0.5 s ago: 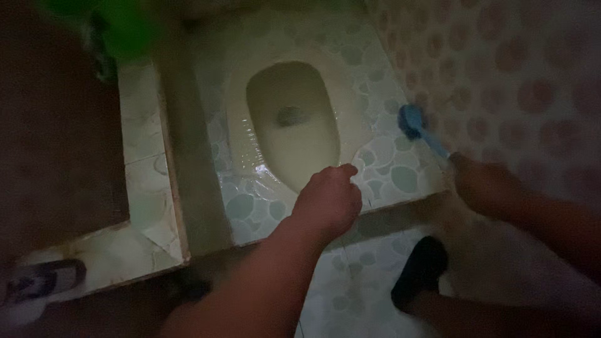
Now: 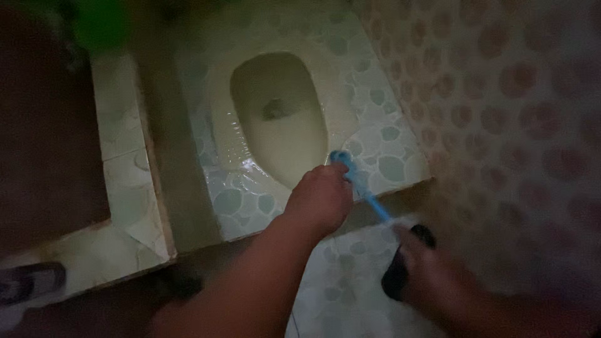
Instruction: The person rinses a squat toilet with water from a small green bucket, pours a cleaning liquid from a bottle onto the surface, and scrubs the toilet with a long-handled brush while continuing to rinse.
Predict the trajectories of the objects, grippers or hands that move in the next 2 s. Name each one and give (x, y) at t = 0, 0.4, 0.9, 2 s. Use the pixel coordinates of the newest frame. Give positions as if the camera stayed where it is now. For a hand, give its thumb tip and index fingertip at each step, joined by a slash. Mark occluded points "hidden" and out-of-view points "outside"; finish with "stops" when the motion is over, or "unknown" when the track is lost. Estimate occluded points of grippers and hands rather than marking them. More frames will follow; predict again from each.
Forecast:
blue long-handled scrub brush: (362, 190) (387, 155) (398, 174) (379, 128)
left hand: (344, 185)/(343, 177) (338, 191)/(343, 175) (335, 192)/(340, 175) (339, 175)/(332, 198)
right hand: (407, 251)/(400, 236) (420, 199)/(417, 184) (434, 220)/(431, 219) (408, 173)/(406, 155)

